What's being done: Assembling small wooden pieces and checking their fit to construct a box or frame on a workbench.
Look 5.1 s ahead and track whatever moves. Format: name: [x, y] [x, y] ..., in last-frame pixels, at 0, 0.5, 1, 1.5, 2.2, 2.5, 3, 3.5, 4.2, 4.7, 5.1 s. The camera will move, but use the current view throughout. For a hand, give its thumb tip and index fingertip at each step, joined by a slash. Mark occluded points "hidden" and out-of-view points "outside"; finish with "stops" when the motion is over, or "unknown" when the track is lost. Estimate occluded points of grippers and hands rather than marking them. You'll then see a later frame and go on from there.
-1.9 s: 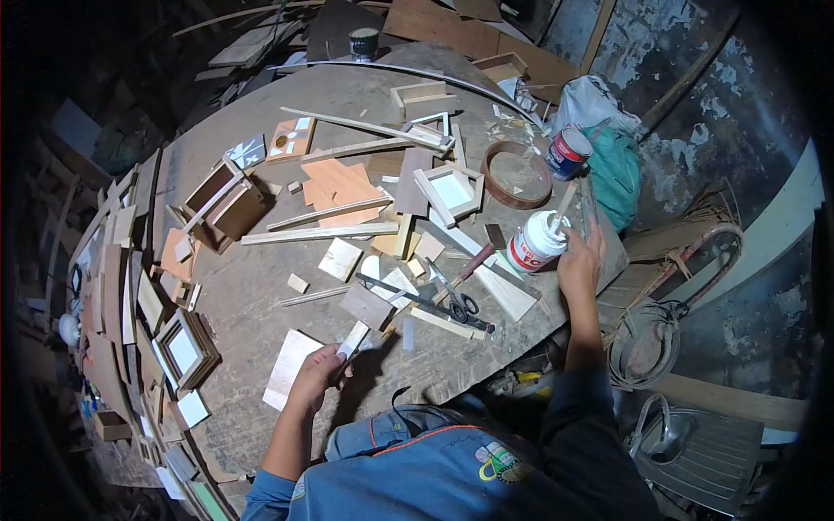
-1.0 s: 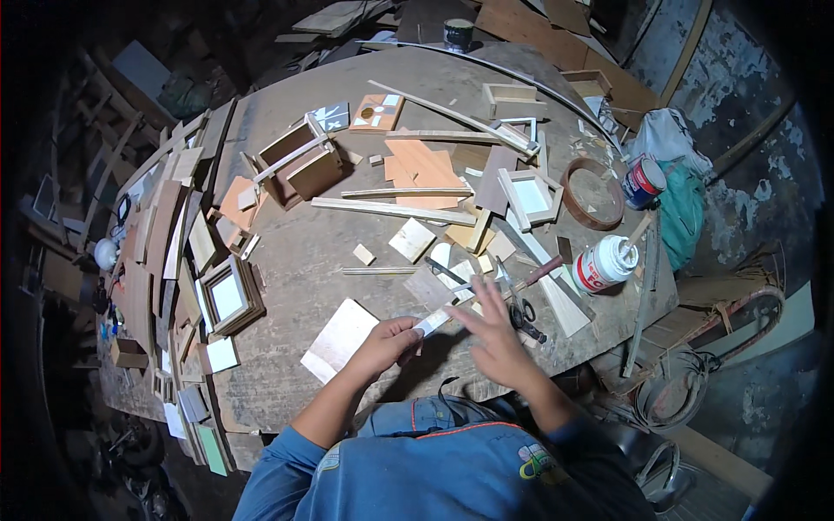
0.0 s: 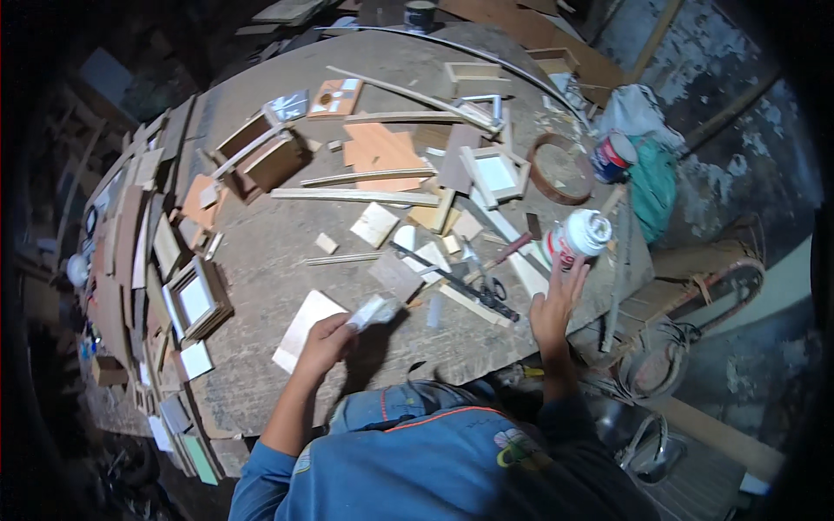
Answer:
short plywood strip: [365, 314] [373, 309] [382, 313] [390, 315] [391, 311] [391, 313] [388, 324] [394, 324] [397, 320] [380, 354] [382, 347]
grey laminate strip: [434, 310] [434, 310] [428, 316] [371, 320] [366, 316] [364, 316] [368, 319] [373, 320] [381, 318] [366, 353] [378, 340]
left hand: [353, 326]/[362, 328] [359, 323]/[364, 331] [360, 326]/[377, 327] [372, 330]/[385, 328] [385, 326]/[383, 325] [385, 326]/[383, 322] [364, 315]/[384, 329] [378, 320]/[384, 338] [390, 332]/[394, 317] [383, 324]/[405, 342] [381, 326]/[396, 327]
right hand: [548, 295]/[558, 256] [570, 314]/[578, 310] [445, 311]/[437, 305] [409, 309]/[405, 298] [407, 309]/[406, 287] [410, 320]/[400, 278] [407, 319]/[401, 283] [403, 320]/[399, 288] [421, 321]/[419, 269] [408, 339]/[382, 292] [399, 339]/[394, 274]

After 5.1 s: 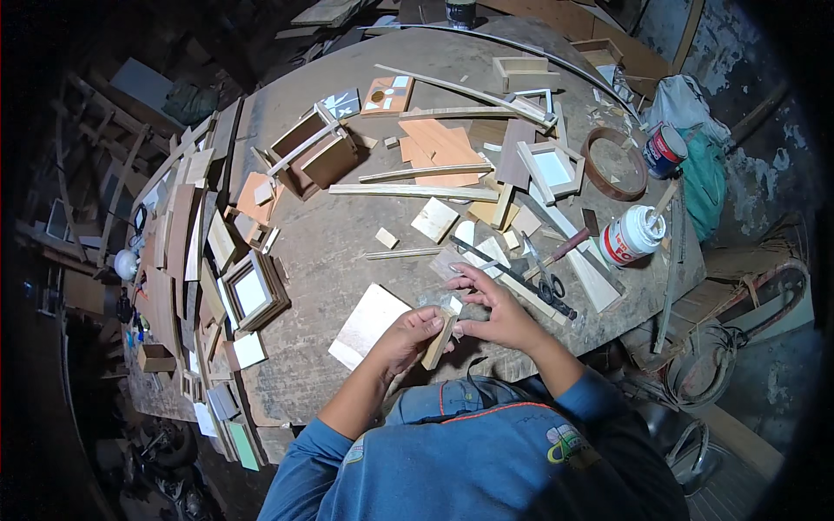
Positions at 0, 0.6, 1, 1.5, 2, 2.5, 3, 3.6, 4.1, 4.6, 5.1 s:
short plywood strip: [439, 340] [419, 330] [430, 318] [433, 319] [434, 323] [415, 316] [430, 330] [436, 328] [442, 324] [442, 331] [435, 332]
grey laminate strip: [442, 331] [427, 318] [438, 304] [442, 305] [443, 308] [410, 316] [426, 328] [436, 325] [442, 320] [441, 328] [435, 329]
black-handled scissors: [545, 276] [539, 272] [544, 271] [477, 325] [479, 327] [544, 266] stops
left hand: [439, 319]/[454, 321] [422, 310]/[434, 313] [433, 310]/[444, 309] [439, 313]/[447, 318] [439, 316]/[450, 318] [399, 290]/[422, 290] [417, 292]/[462, 306] [404, 309]/[435, 312] [429, 339]/[428, 319] [430, 345]/[428, 328] [422, 347]/[414, 319]
right hand: [457, 332]/[453, 268] [548, 295]/[555, 273] [550, 291]/[550, 275] [495, 354]/[483, 322] [497, 353]/[487, 325] [550, 292]/[565, 263] [484, 306]/[472, 268] [459, 313]/[449, 286] [464, 323]/[457, 301] [463, 331]/[459, 314] [459, 329]/[453, 313]

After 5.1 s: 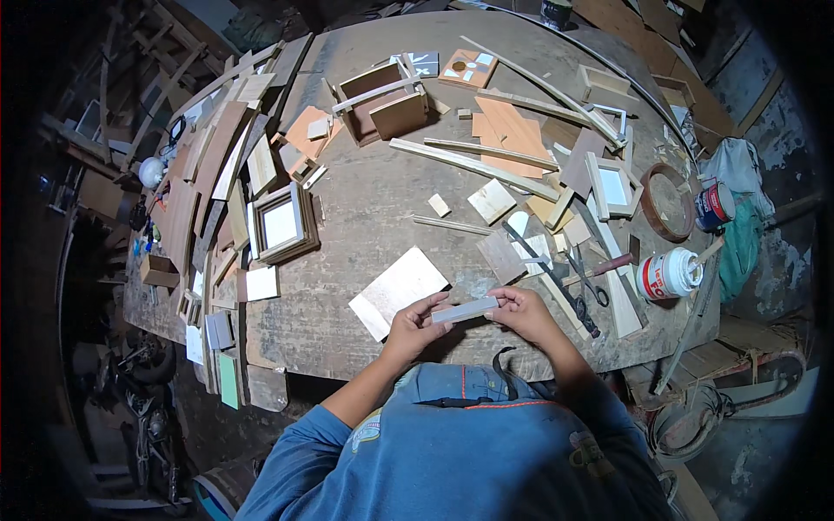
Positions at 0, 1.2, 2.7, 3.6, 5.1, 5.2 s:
short plywood strip: [464, 313] [473, 312] [466, 300] [469, 298] [455, 278] [455, 278]
grey laminate strip: [464, 310] [473, 310] [466, 296] [471, 295] [449, 276] [450, 276]
left hand: [448, 325]/[446, 295] [451, 324]/[454, 303] [460, 304]/[463, 292] [472, 305]/[469, 289] [452, 287]/[460, 264] [452, 287]/[461, 263]
right hand: [488, 316]/[485, 299] [497, 319]/[495, 297] [492, 306]/[487, 297] [493, 299]/[488, 301] [585, 308]/[596, 291] [586, 308]/[597, 290]

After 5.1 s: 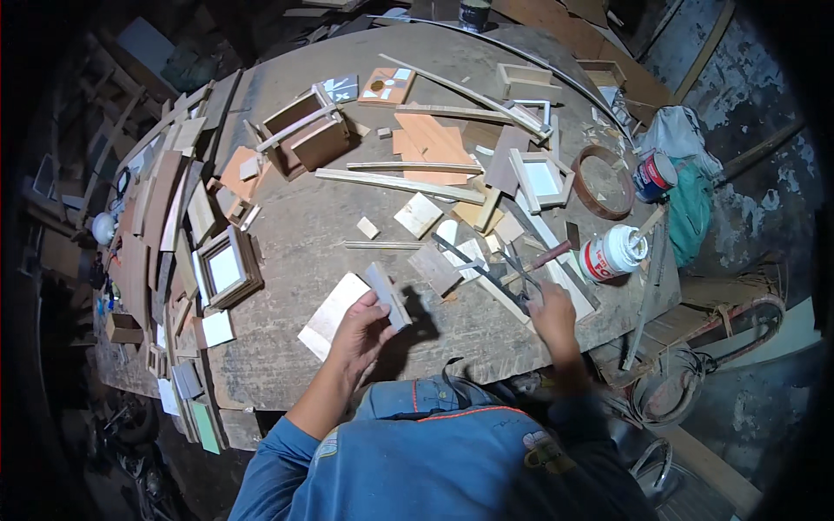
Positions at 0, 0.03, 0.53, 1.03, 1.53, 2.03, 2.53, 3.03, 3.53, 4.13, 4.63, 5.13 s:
short plywood strip: [391, 297] [390, 297] [394, 295] [412, 302] [407, 298] [402, 300] [403, 311] [376, 330] [335, 372] [327, 393] [325, 387] [319, 387]
grey laminate strip: [384, 296] [385, 295] [388, 295] [407, 303] [402, 299] [403, 297] [402, 308] [377, 327] [335, 369] [326, 391] [324, 385] [318, 383]
black-handled scissors: [525, 276] [526, 277] [493, 296] [436, 323] [502, 277] stops
left hand: [388, 307]/[394, 282] [388, 307]/[395, 282] [382, 306]/[409, 277] [399, 313]/[421, 292] [405, 313]/[417, 286] [412, 307]/[407, 291] [412, 319]/[404, 301] [384, 333]/[383, 325] [318, 370]/[327, 366] [312, 392]/[317, 386] [310, 390]/[315, 385] [307, 387]/[313, 384]
right hand: [532, 303]/[540, 285] [533, 303]/[542, 283] [506, 327]/[503, 295] [470, 355]/[461, 317] [509, 300]/[518, 280] [462, 315]/[466, 282] [422, 330]/[421, 305] [394, 348]/[395, 315] [352, 382]/[348, 361] [344, 398]/[330, 369] [345, 392]/[341, 367] [342, 387]/[335, 372]

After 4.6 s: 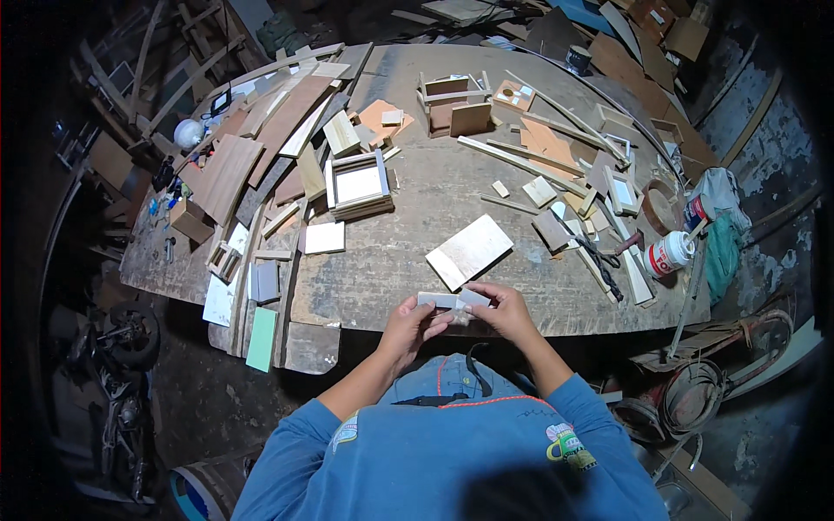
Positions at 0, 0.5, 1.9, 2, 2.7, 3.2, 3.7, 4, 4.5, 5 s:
short plywood strip: [447, 303] [443, 300] [449, 309] [459, 308] [497, 274] [498, 273] [510, 256] [534, 261] [543, 262] [535, 255]
grey laminate strip: [447, 301] [443, 296] [451, 318] [460, 315] [499, 282] [494, 271] [519, 260] [536, 253] [542, 254] [535, 248]
left hand: [431, 304]/[436, 301] [430, 299]/[434, 299] [443, 309]/[440, 296] [456, 314]/[452, 301] [493, 286]/[492, 276] [493, 262]/[505, 275] [508, 267]/[509, 254] [516, 272]/[519, 252] [521, 273]/[531, 255] [530, 261]/[532, 234]
right hand: [468, 310]/[467, 288] [472, 299]/[464, 288] [471, 313]/[466, 303] [472, 310]/[467, 297] [509, 281]/[501, 260] [522, 270]/[508, 239] [531, 256]/[523, 241] [548, 268]/[542, 245] [562, 269]/[557, 246] [560, 262]/[551, 239]

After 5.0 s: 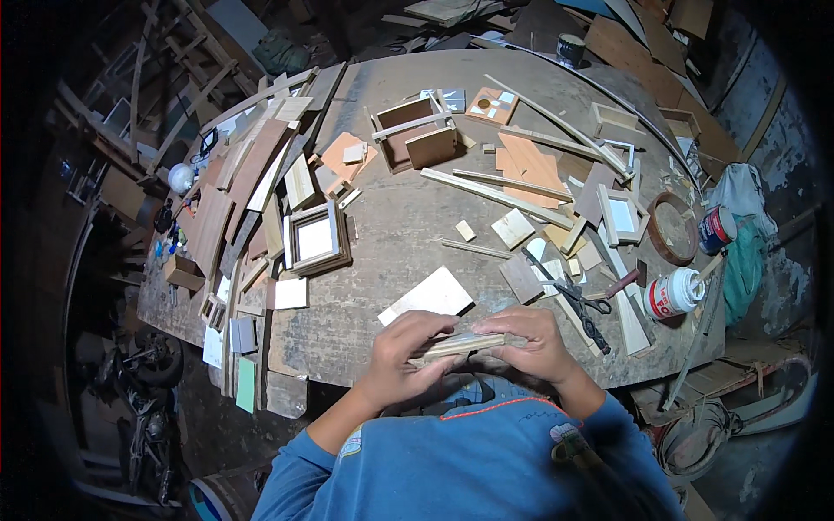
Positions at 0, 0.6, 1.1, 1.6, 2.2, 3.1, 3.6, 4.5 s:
short plywood strip: [459, 346] [453, 337] [451, 334] [454, 321] [456, 277] [414, 247] [417, 264] [413, 302]
grey laminate strip: [459, 339] hidden hidden hidden hidden hidden hidden [412, 300]
left hand: [451, 354]/[453, 325] [451, 353]/[453, 333] [451, 350]/[451, 329] [453, 336]/[451, 303] [451, 291]/[452, 279] [408, 254]/[418, 243] [399, 258]/[409, 250] [402, 315]/[398, 300]
right hand: [496, 349]/[481, 327] [478, 350]/[479, 324] [475, 345]/[476, 323] [475, 330]/[478, 310] [459, 287]/[462, 264] [429, 271]/[426, 250] [429, 277]/[425, 262] [438, 292]/[431, 279]

